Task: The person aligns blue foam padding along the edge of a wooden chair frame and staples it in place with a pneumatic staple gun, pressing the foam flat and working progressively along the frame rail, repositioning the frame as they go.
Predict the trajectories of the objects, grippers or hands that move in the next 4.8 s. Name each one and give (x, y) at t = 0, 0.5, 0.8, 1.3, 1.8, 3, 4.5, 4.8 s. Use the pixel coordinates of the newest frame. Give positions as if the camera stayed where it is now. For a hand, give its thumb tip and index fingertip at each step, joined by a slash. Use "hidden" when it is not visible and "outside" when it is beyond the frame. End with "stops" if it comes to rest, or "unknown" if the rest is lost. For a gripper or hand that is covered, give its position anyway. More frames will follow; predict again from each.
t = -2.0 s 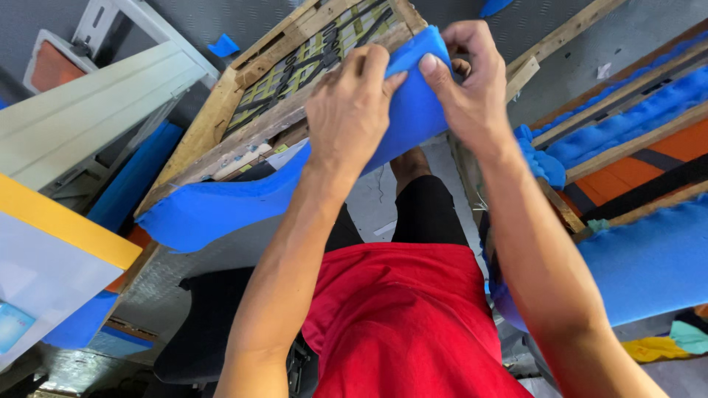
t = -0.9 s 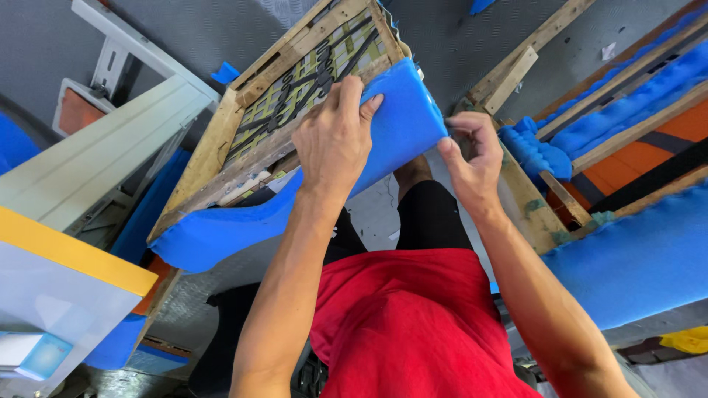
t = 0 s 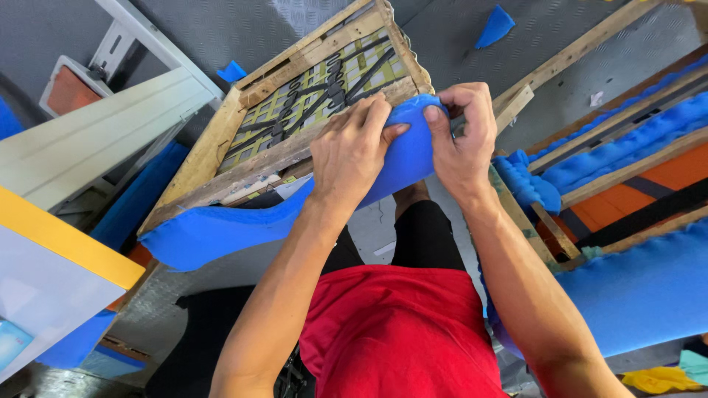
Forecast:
blue foam padding strip: (297, 206) (289, 209) (289, 206) (282, 210) (287, 213) (286, 212) (278, 214) (276, 216)
gray pneumatic staple gun: hidden hidden hidden hidden hidden (515, 177) (493, 152) (482, 146)
left hand: (406, 126)/(385, 106) (407, 119)/(385, 100) (411, 107)/(389, 101) (412, 95)/(401, 86) (411, 99)/(397, 90) (407, 102)/(390, 94) (408, 105)/(390, 99) (408, 105)/(388, 100)
right hand: (428, 104)/(443, 100) (431, 88)/(439, 76) (433, 86)/(440, 75) (432, 93)/(454, 60) outside (492, 220)/(496, 194) (464, 191)/(463, 172) (459, 185)/(458, 159)

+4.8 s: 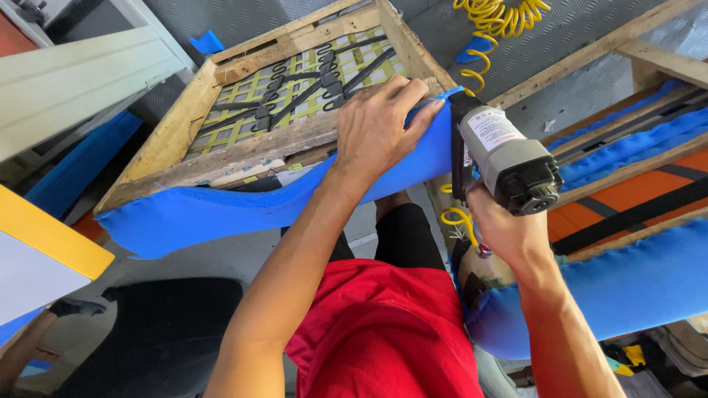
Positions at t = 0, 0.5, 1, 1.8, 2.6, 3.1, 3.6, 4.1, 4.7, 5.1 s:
blue foam padding strip: (288, 201) (286, 202) (289, 206) (294, 206) (288, 210) (265, 214) (269, 211) (270, 207) stops
gray pneumatic staple gun: (500, 155) (497, 155) (507, 148) (474, 178) (471, 167) (453, 198) (436, 193) (433, 192) (426, 178) (449, 184)
left hand: (440, 106)/(420, 98) (441, 108)/(420, 98) (412, 145)/(393, 123) (402, 125)/(388, 119) (394, 155)/(376, 126) (357, 163)/(336, 149) (349, 147)/(334, 142) (352, 145)/(335, 140) (353, 145)/(338, 141) (355, 140)/(340, 136)
right hand: (473, 188)/(474, 164) (468, 182)/(471, 162) (474, 180)/(475, 173) (447, 209)/(458, 192) (444, 195)/(452, 174) (426, 225)/(437, 206) (409, 222)/(417, 209) (408, 218)/(419, 209) (405, 205)/(412, 191) (420, 210)/(433, 191)

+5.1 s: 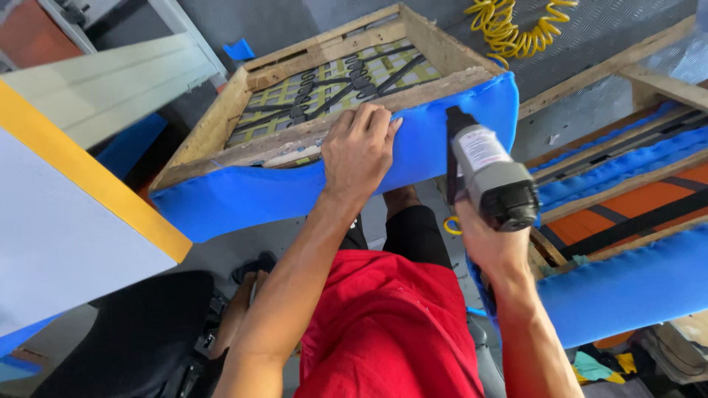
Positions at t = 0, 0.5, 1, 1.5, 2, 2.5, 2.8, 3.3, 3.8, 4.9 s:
blue foam padding strip: (317, 186) (318, 188) (317, 189) (317, 187) (317, 187) (364, 166) (366, 168) (366, 163) stops
gray pneumatic staple gun: (489, 169) (498, 162) (494, 158) (451, 175) (448, 169) (460, 165) (463, 166) (430, 180) (432, 176) (444, 174)
left hand: (400, 124)/(386, 120) (400, 128)/(386, 121) (399, 128)/(387, 121) (398, 132)/(385, 121) (400, 133)/(388, 121) (375, 175)/(349, 147) (373, 147)/(352, 133) (364, 131)/(348, 126) stops
right hand: (460, 194)/(472, 176) (469, 189)/(476, 172) (465, 188)/(471, 174) (429, 201)/(435, 188) (425, 194)/(435, 177) (432, 193)/(437, 174) (433, 192)/(444, 172) (407, 207)/(419, 199) (407, 205)/(420, 190) (418, 201)/(432, 180)

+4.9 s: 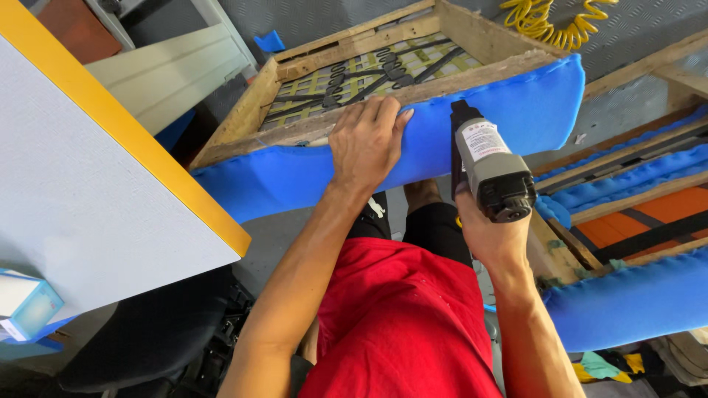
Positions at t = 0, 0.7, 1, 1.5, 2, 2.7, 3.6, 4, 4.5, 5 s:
blue foam padding strip: (412, 144) (434, 166) (420, 183) (405, 178) (448, 187) (422, 179) stops
wooden chair frame with webbing: (365, 80) (376, 98) (369, 103) (371, 101) (402, 123) (383, 114) stops
gray pneumatic staple gun: (490, 161) (540, 185) (496, 195) (502, 195) (523, 198) (478, 199) (485, 196) (496, 193) (485, 185) (492, 179)
left hand: (410, 115)/(393, 110) (434, 144)/(420, 137) (427, 167)/(410, 151) (394, 177)/(379, 159) (432, 189)/(412, 178) (418, 189)/(387, 161) (419, 167)/(401, 158) (426, 154)/(409, 142) (421, 150)/(407, 147) (424, 152)/(410, 151)
right hand: (461, 188)/(475, 167) (497, 207)/(510, 192) (473, 217)/(485, 201) (476, 220)/(485, 205) (493, 225)/(505, 207) (454, 222)/(461, 211) (458, 220)/(467, 205) (463, 218)/(474, 205) (458, 213)/(468, 194) (463, 212)/(462, 188)

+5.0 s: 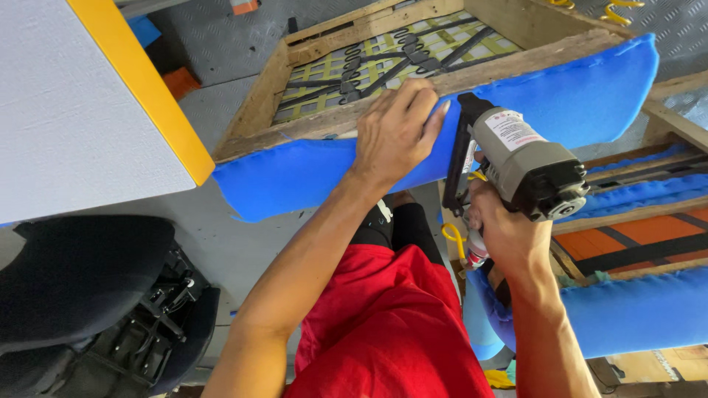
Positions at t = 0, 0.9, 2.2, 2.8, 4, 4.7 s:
blue foam padding strip: (440, 142) (443, 139) (425, 135) (433, 132) (430, 127) (424, 125)
gray pneumatic staple gun: (520, 155) (505, 155) (495, 164) (505, 171) (490, 149) (499, 152)
left hand: (446, 108)/(431, 104) (445, 109)/(431, 101) (415, 103)/(398, 99) (426, 108)/(412, 98) (419, 105)/(410, 98) (404, 98)/(388, 89)
right hand: (476, 190)/(481, 161) (470, 184)/(480, 158) (457, 193)/(472, 171) (464, 199)/(472, 177) (454, 175)/(458, 155) (457, 185)/(465, 174)

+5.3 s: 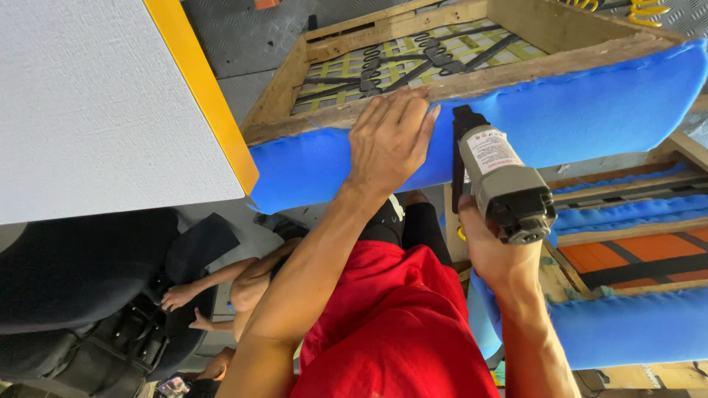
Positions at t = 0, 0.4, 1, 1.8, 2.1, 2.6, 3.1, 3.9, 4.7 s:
blue foam padding strip: (445, 144) (444, 141) (460, 138) (427, 182) stops
gray pneumatic staple gun: (500, 175) (503, 166) (536, 171) outside outside outside outside outside outside
left hand: (436, 110)/(423, 107) (435, 109)/(423, 105) (438, 116)/(425, 105) (551, 276)/(553, 188) (643, 306)/(645, 258) (644, 376)/(667, 278) (703, 303)/outside outside outside
right hand: (464, 204)/(476, 194) (467, 192)/(474, 184) (499, 203)/(504, 204) (692, 380)/outside (698, 340)/(688, 296) outside outside outside unknown

